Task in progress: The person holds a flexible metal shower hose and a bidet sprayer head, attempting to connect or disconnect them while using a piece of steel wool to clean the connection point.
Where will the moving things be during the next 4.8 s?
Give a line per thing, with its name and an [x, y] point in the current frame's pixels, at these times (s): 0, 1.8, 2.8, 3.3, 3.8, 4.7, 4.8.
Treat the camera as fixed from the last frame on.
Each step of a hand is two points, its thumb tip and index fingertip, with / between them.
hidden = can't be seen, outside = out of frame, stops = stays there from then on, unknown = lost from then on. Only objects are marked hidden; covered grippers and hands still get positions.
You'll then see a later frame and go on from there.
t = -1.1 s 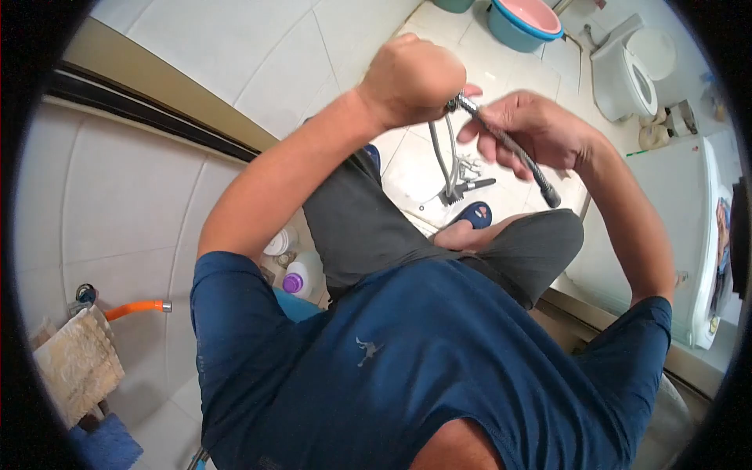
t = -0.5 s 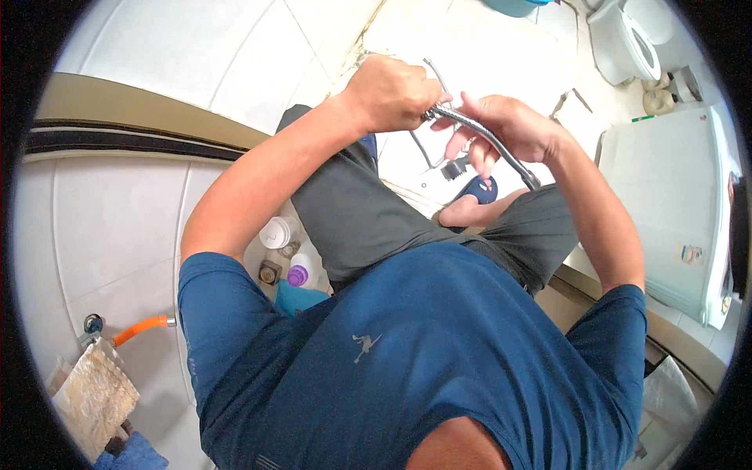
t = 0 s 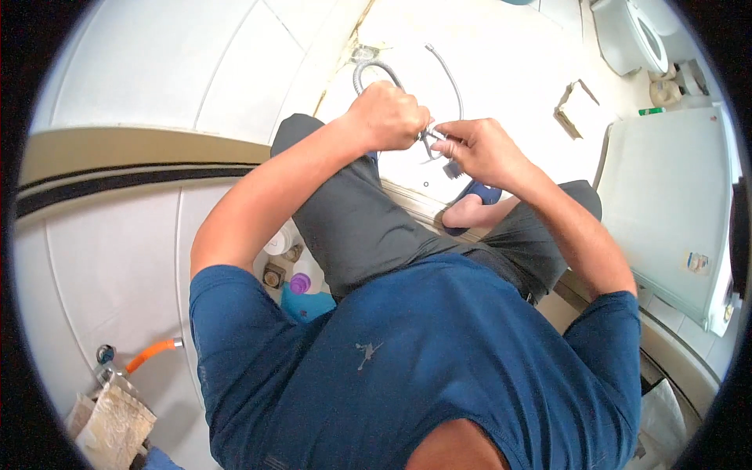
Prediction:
flexible metal shower hose: [396, 80] [390, 46] [382, 67] [387, 80] [399, 68] [395, 63] [390, 64]
steel wool scrubber: [424, 133] [416, 130] [422, 124] [428, 134] [431, 144] [438, 115] [434, 116]
left hand: [412, 120]/[410, 119] [417, 117]/[406, 116] [417, 115]/[411, 110] [428, 129]/[421, 121] [424, 130]/[424, 126] [425, 109]/[423, 104] [427, 108]/[424, 103]
right hand: [437, 145]/[439, 137] [426, 143]/[428, 149] [433, 133]/[444, 133] [437, 132]/[430, 156] [438, 142]/[430, 170] [437, 134]/[445, 141] [438, 125]/[451, 117]

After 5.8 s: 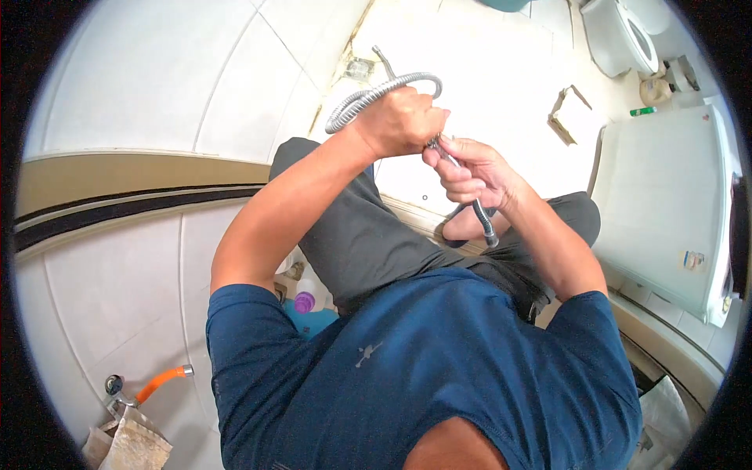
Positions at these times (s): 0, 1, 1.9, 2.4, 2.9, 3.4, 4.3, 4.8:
flexible metal shower hose: [399, 81] [400, 69] [405, 95] [397, 119] [398, 75] [392, 93] [410, 87] [398, 67]
steel wool scrubber: [431, 143] [440, 116] [439, 134] [437, 162] [445, 159] [446, 147] [445, 146] [437, 147]
left hand: [443, 123]/[435, 120] [429, 115]/[426, 113] [420, 133]/[422, 130] [424, 149]/[420, 147] [432, 145]/[426, 142] [438, 135]/[429, 130] [432, 142]/[427, 139] [430, 131]/[424, 128]
right hand: [445, 134]/[433, 160] [456, 126]/[471, 120] [457, 143]/[467, 139] [472, 98]/[443, 106] [403, 57]/[406, 62] [459, 142]/[443, 163] [447, 153]/[453, 150] [443, 144]/[440, 168]

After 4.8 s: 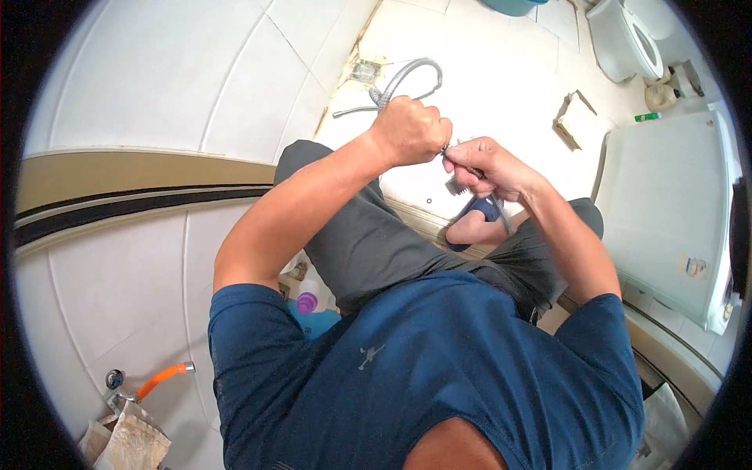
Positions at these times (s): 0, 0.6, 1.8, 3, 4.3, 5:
flexible metal shower hose: [405, 70] [401, 67] [406, 54] [388, 68] [444, 134] [381, 82]
steel wool scrubber: [443, 152] [447, 143] [441, 126] [438, 129] [431, 127] [448, 140]
left hand: [437, 135]/[430, 132] [445, 125]/[436, 126] [431, 112]/[436, 108] [432, 107]/[422, 111] [441, 105]/[426, 110] [437, 125]/[435, 120]
right hand: [449, 148]/[446, 172] [466, 143]/[454, 170] [456, 140]/[456, 141] [461, 129]/[434, 159] [468, 129]/[434, 156] [450, 144]/[449, 157]

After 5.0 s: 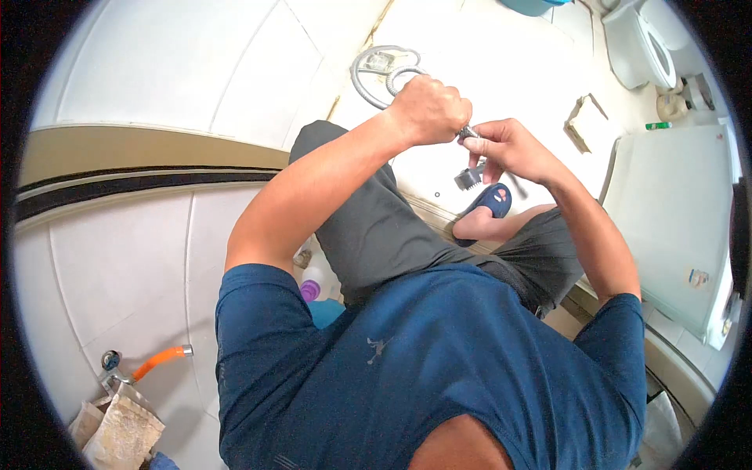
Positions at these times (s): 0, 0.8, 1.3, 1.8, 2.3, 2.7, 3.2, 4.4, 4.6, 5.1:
flexible metal shower hose: [399, 72] [405, 74] [412, 74] [424, 79] [418, 63] [416, 82] [421, 97] [410, 95] [410, 96] [440, 76]
steel wool scrubber: [463, 133] [461, 131] [459, 129] [459, 135] [453, 133] [458, 117] [460, 126] [477, 154] [475, 152] [460, 147]
left hand: [453, 118]/[451, 113] [455, 108]/[447, 108] [448, 119]/[445, 118] [450, 124]/[444, 122] [449, 113]/[442, 113] [446, 115]/[444, 114] [448, 113]/[447, 111] [473, 132]/[461, 131] [469, 132]/[459, 131] [448, 137]/[444, 132]
right hand: [466, 137]/[463, 150] [478, 125]/[457, 157] [470, 139]/[475, 138] [465, 141]/[477, 143] [467, 127]/[462, 159] [471, 128]/[484, 121] [468, 135]/[478, 135] [481, 106]/[460, 142] [488, 138]/[462, 177] [462, 159]/[466, 154]

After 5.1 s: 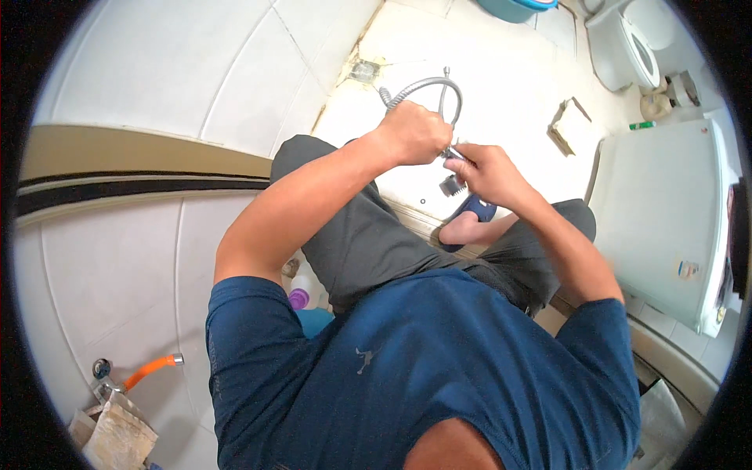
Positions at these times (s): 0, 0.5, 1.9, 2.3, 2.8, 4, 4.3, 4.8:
flexible metal shower hose: [425, 82] [425, 84] [413, 101] [410, 105] [414, 116] [432, 88] [425, 90] [424, 83]
steel wool scrubber: [445, 152] [441, 157] [452, 180] [458, 177] [457, 187] [455, 179] [441, 168] [436, 170]
left hand: [433, 142]/[430, 137] [437, 139]/[428, 138] [454, 156]/[446, 153] [453, 156]/[446, 154] [450, 174]/[447, 168] [451, 161]/[444, 158] [429, 162]/[427, 157] [428, 162]/[425, 155]
right hand: [447, 163]/[451, 159] [450, 158]/[440, 181] [449, 95]/[421, 120] [460, 148]/[441, 160] [472, 46]/[461, 44] [473, 173]/[448, 200] [456, 175]/[466, 175] [446, 171]/[440, 192]

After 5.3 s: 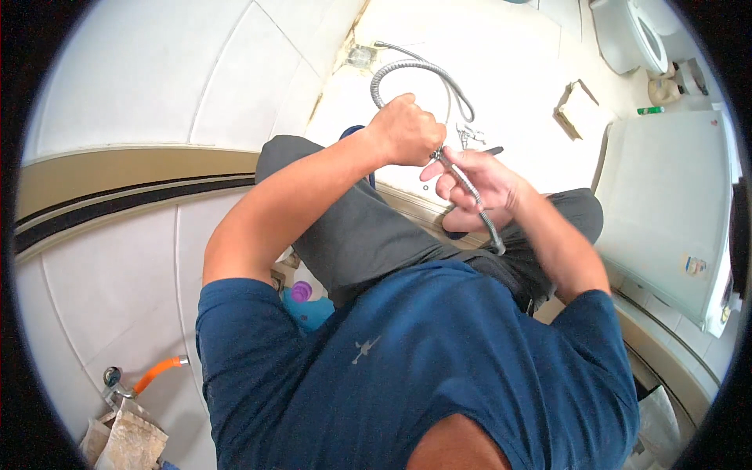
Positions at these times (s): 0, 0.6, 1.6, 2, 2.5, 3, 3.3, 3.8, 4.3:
flexible metal shower hose: [407, 63] [408, 125] [436, 117] [421, 79] [410, 75] [410, 50] [403, 44] [398, 45] [396, 40]
steel wool scrubber: [437, 153] [443, 162] [469, 195] [456, 164] [439, 145] [445, 137] [447, 125] [445, 118] [434, 87]
left hand: [431, 147]/[424, 139] [428, 160]/[426, 154] [453, 184]/[453, 175] [443, 153]/[439, 149] [428, 141]/[425, 138] [436, 126]/[433, 122] [433, 121]/[427, 119] [437, 112]/[431, 110] [430, 84]/[428, 83]
right hand: [448, 146]/[431, 179] [451, 158]/[440, 188] [398, 77]/[405, 73] [480, 79]/[466, 102] [453, 151]/[464, 149] [461, 133]/[452, 157] [455, 136]/[465, 125] [453, 134]/[465, 133] [529, 139]/[504, 144]

